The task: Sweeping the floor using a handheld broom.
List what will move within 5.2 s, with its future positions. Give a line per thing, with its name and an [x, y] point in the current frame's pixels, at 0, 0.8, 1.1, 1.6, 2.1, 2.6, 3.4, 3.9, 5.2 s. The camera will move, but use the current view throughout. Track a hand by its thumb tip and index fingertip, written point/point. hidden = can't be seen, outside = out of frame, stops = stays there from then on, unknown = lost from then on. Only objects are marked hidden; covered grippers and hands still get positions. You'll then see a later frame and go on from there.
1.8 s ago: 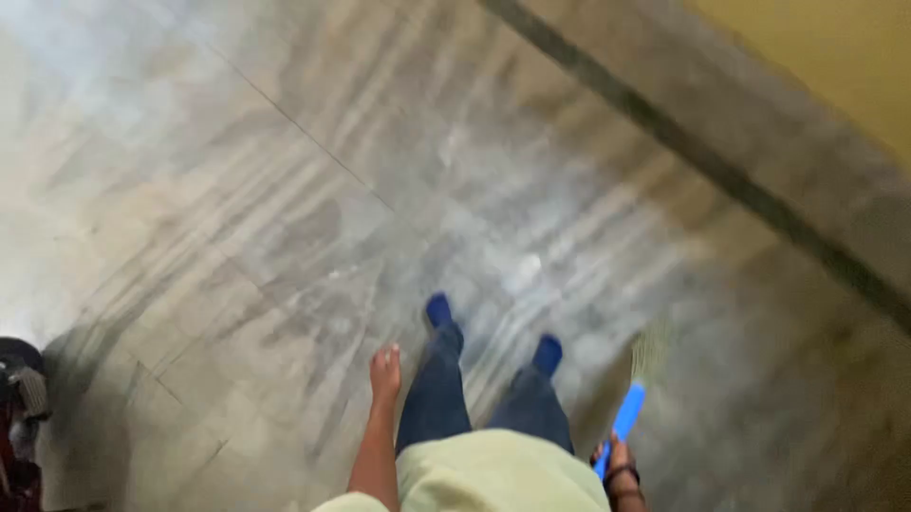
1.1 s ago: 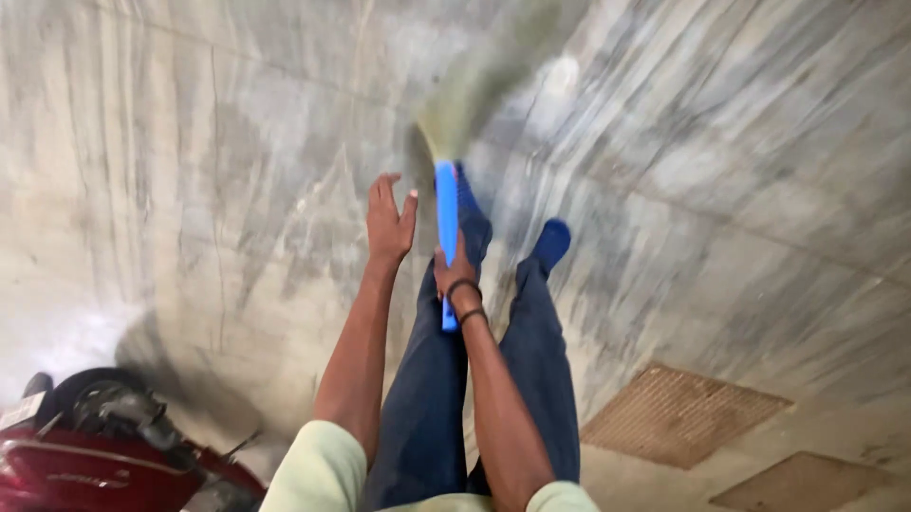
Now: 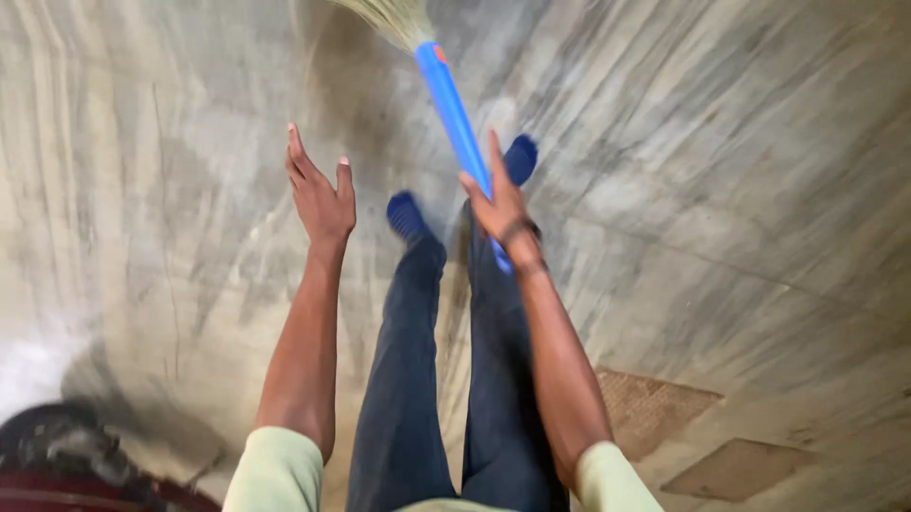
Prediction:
grass broom with blue handle: [431, 60] [536, 6] outside outside outside outside outside outside hidden
left hand: [347, 167]/[294, 134] [469, 66]/[428, 18] [466, 20]/outside outside outside outside outside outside outside
right hand: [463, 180]/[497, 133] [537, 108]/[558, 75] [626, 70]/[657, 7] outside outside outside outside outside unknown

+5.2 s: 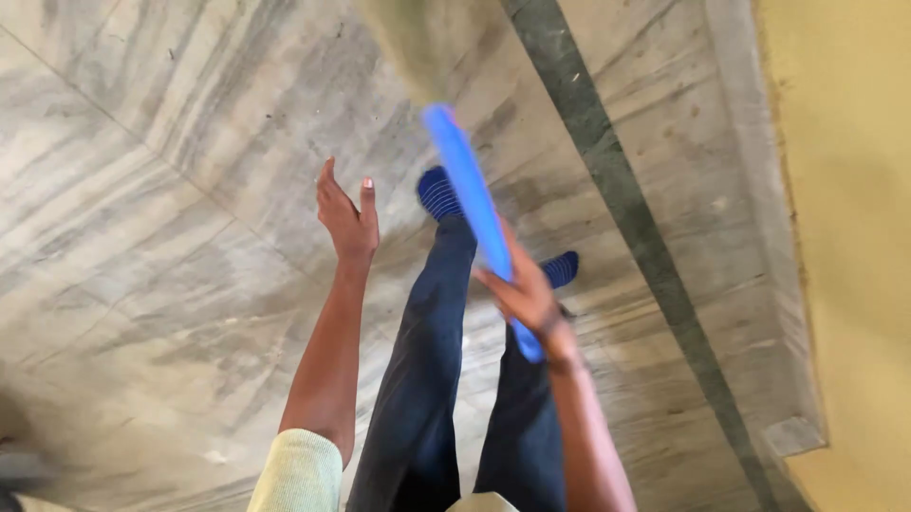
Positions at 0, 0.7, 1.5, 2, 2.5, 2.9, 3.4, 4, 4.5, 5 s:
grass broom with blue handle: [440, 118] [424, 19] outside outside outside outside outside outside [612, 80] outside
left hand: [369, 178]/[329, 156] [388, 164]/[347, 150] outside outside outside outside outside outside outside outside
right hand: [481, 270]/[505, 205] [462, 132]/[468, 64] [442, 11]/outside [474, 64]/outside outside [538, 13]/outside outside [487, 70]/outside [559, 155]/[570, 165] [583, 33]/outside

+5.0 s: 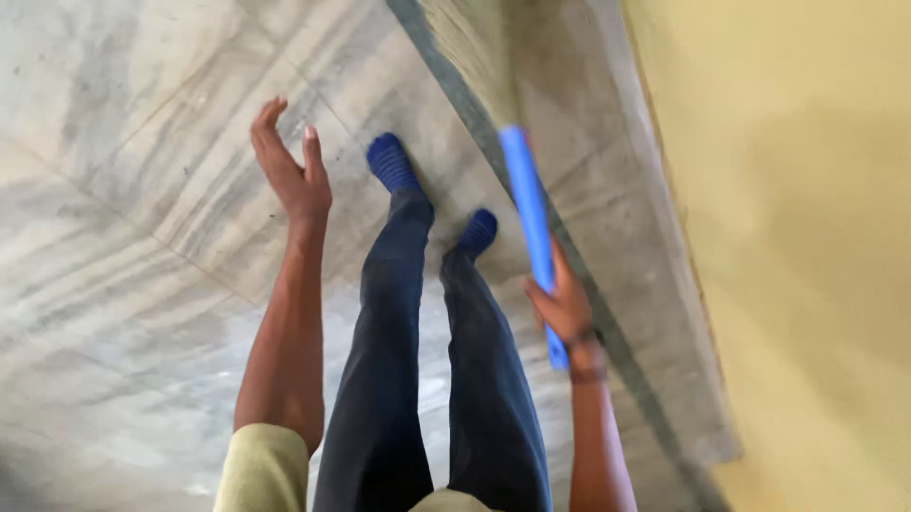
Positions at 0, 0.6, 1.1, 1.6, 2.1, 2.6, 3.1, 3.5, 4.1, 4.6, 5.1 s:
grass broom with blue handle: [514, 139] outside outside [303, 105] outside [305, 178] [354, 105] [198, 248] [398, 281] [188, 252] [266, 282]
left hand: [309, 126]/[285, 103] [137, 92]/[112, 77] [60, 173]/[35, 163] [137, 168]/[97, 169] [223, 157]/[201, 164] [225, 319]/[225, 362] [365, 331]/[359, 362] [359, 354]/[361, 376] [451, 394]/[460, 400] [367, 414]/[369, 426] [339, 355]/[344, 356]
right hand: [527, 282]/[547, 228] [271, 52]/outside outside [420, 121]/[385, 78] outside [424, 178]/[367, 152] [431, 79]/[386, 68] [305, 239]/[253, 264] [450, 262]/[420, 259] [281, 246]/[231, 222] [307, 261]/[283, 257]

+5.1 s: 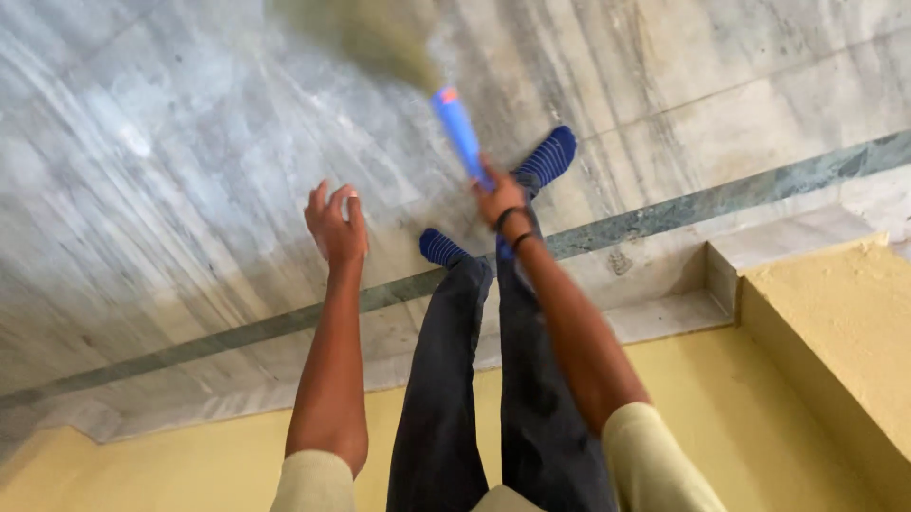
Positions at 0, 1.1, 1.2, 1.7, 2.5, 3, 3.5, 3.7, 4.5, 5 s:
grass broom with blue handle: [447, 101] outside outside outside outside outside outside outside outside outside
left hand: [351, 193]/[336, 184] [405, 6]/outside outside outside outside outside outside outside outside outside
right hand: [475, 180]/[483, 151] [475, 63]/[480, 24] [546, 22]/outside outside outside outside outside outside outside/[910, 96] outside

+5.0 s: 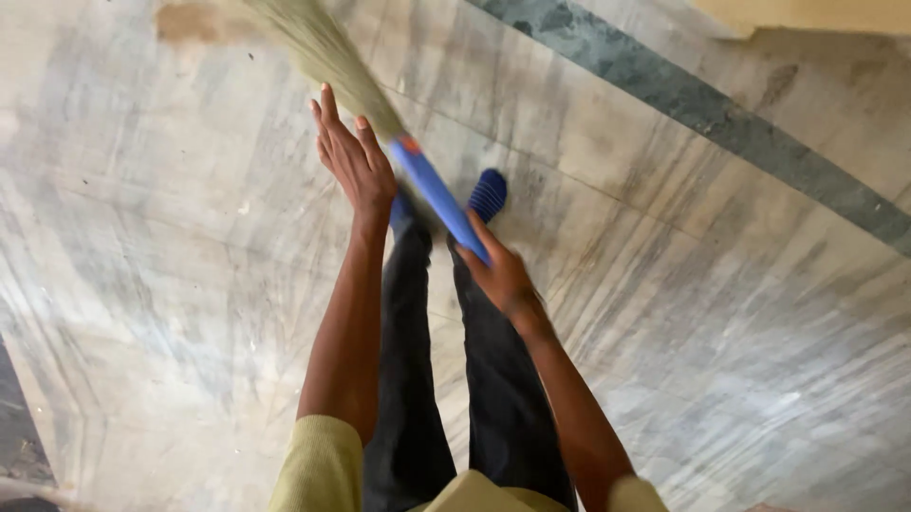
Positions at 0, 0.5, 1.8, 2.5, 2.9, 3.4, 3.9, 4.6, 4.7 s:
grass broom with blue handle: [406, 148] [517, 147] outside outside outside outside outside outside outside
left hand: [358, 117]/[325, 87] [317, 100]/[288, 77] outside outside outside outside outside outside outside
right hand: [460, 249]/[472, 208] [494, 235]/[512, 213] [231, 77]/[259, 23] [423, 134]/[469, 79] [410, 46]/[448, 10] outside/[374, 30] [455, 65]/[482, 1] [363, 25]/outside [331, 12]/outside

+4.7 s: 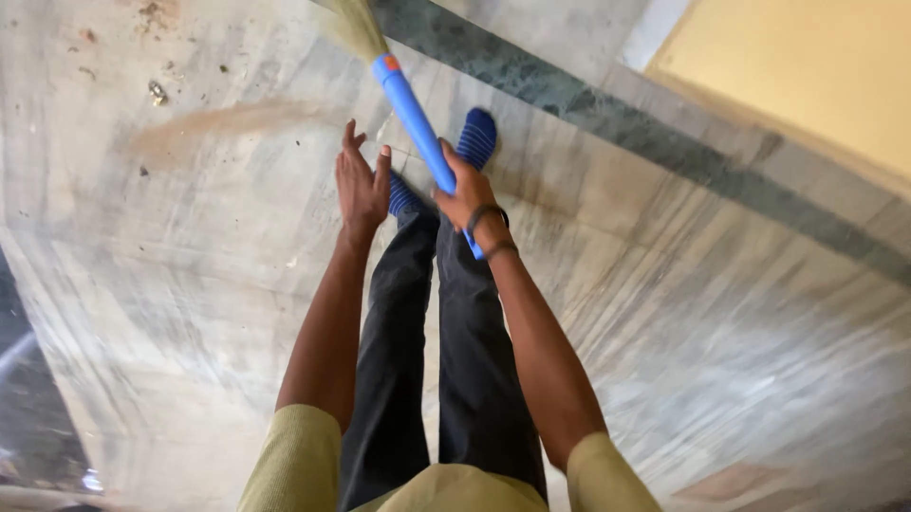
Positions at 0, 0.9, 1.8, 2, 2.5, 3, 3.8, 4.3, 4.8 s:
grass broom with blue handle: [386, 68] outside outside outside [232, 66] outside outside outside [250, 117]
left hand: [385, 149]/[349, 122] [169, 51]/[128, 46] outside outside outside/[29, 179] [184, 183]/[205, 209] [206, 220]/[232, 238] [214, 260]/[244, 275] [252, 302]/[274, 308]
right hand: [441, 189]/[447, 134] [237, 36]/outside outside outside outside outside outside outside [244, 58]/[245, 32]

